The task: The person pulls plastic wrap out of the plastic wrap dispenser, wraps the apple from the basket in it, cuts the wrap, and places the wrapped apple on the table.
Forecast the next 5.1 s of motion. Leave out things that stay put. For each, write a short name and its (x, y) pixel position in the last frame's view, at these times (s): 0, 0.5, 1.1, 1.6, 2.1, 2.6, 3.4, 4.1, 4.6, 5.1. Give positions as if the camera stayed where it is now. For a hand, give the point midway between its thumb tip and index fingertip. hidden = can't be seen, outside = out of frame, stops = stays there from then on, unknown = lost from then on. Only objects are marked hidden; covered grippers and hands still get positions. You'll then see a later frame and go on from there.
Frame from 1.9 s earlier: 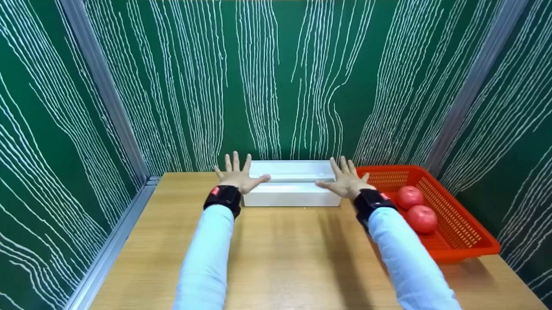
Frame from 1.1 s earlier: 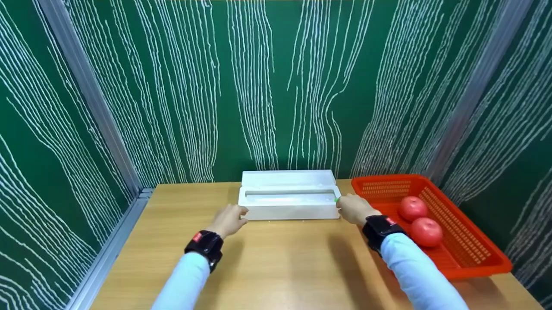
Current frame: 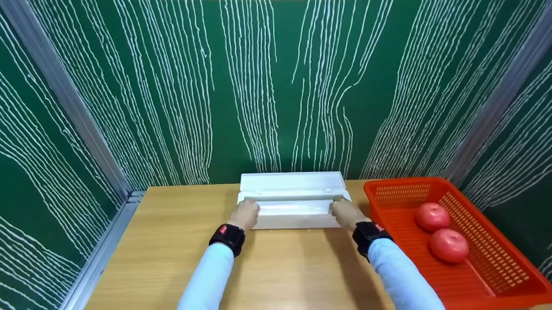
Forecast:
clear plastic wrap sheet: (293, 208) (294, 207) (295, 204) (297, 200) (296, 194) (298, 189) (298, 182) (300, 175) (300, 168) (300, 163)
left hand: (265, 213) (267, 211) (265, 202) (263, 191) (264, 180) (263, 173) (257, 163) (257, 145) (255, 135) (252, 126)
right hand: (346, 212) (344, 208) (345, 197) (348, 189) (351, 179) (353, 171) (358, 157) (362, 143) (364, 131) (370, 123)

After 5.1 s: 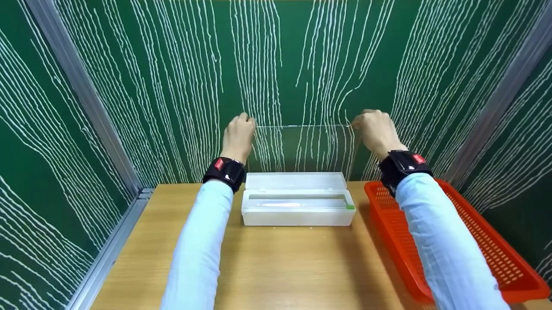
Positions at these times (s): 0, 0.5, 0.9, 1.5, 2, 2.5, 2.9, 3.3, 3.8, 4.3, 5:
clear plastic wrap sheet: (303, 160) (304, 166) (303, 175) (305, 205) (306, 233) (304, 260) (301, 271) (299, 268) (300, 268) (299, 263) (299, 263)
left hand: (258, 126) (264, 134) (265, 148) (261, 196) (259, 249) (261, 291) (262, 305) outside outside (280, 301) (305, 292)
right hand: (369, 124) (374, 137) (382, 150) (389, 198) (389, 247) (383, 292) (378, 309) outside outside (371, 286) (456, 233)

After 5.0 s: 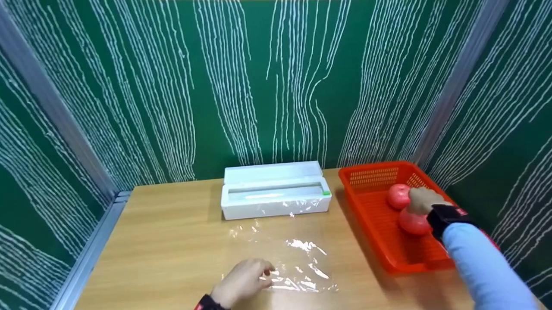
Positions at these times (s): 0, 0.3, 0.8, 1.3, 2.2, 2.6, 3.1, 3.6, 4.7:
red apple: (414, 221) (410, 221) (408, 218) (391, 187) (290, 242) (284, 254) (276, 267) stops
left hand: (285, 275) (283, 279) (283, 283) (283, 281) (293, 238) (294, 248) (288, 260) (286, 262) (296, 271)
right hand: (420, 209) (413, 217) (419, 218) (400, 186) (308, 236) (302, 247) (293, 262) (294, 264) (306, 271)

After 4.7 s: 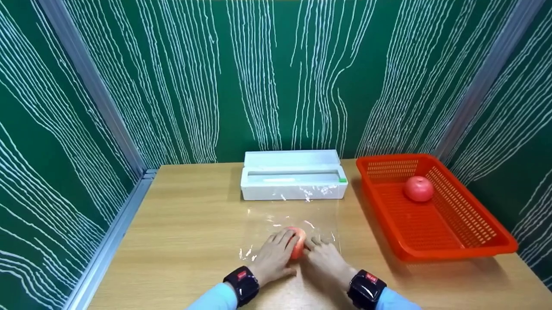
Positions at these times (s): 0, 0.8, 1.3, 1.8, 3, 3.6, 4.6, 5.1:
red apple: (295, 243) (299, 242) (296, 233) (296, 224) (291, 216) (291, 213) (294, 206) (295, 203)
clear plastic wrap sheet: (291, 222) (297, 218) (295, 212) (298, 210) (292, 206) (292, 203) (293, 198) (293, 198)
left hand: (309, 251) (309, 242) (307, 229) (305, 214) (283, 210) unknown
right hand: (319, 252) (329, 243) (329, 228) (323, 213) (304, 214) (301, 211) (311, 205) (310, 201)

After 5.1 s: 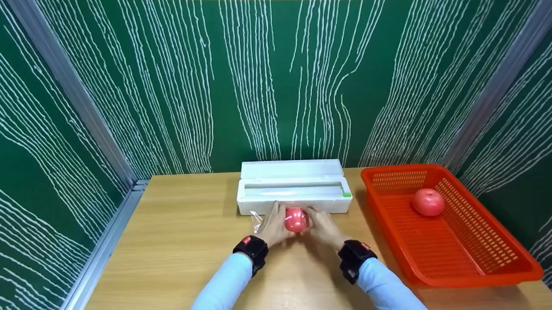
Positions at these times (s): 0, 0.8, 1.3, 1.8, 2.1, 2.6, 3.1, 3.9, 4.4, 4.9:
clear plastic wrap sheet: (294, 218) (291, 216) (293, 216) (292, 215) (294, 216) (296, 216) (302, 221) (313, 223) (275, 219) (275, 219)
left hand: (303, 219) (302, 216) (301, 213) (303, 213) (306, 211) (304, 211) (303, 214) (318, 211) (341, 199) (356, 195)
right hand: (312, 218) (309, 213) (311, 211) (309, 210) (310, 210) (311, 209) (335, 199) (351, 195) stops

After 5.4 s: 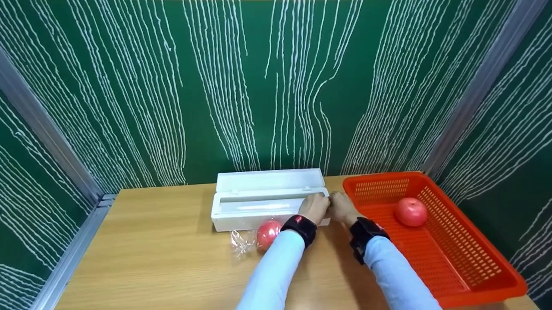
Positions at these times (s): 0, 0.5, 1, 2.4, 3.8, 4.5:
left hand: (334, 203) (316, 206) (317, 207) (298, 207) (264, 209) (243, 211)

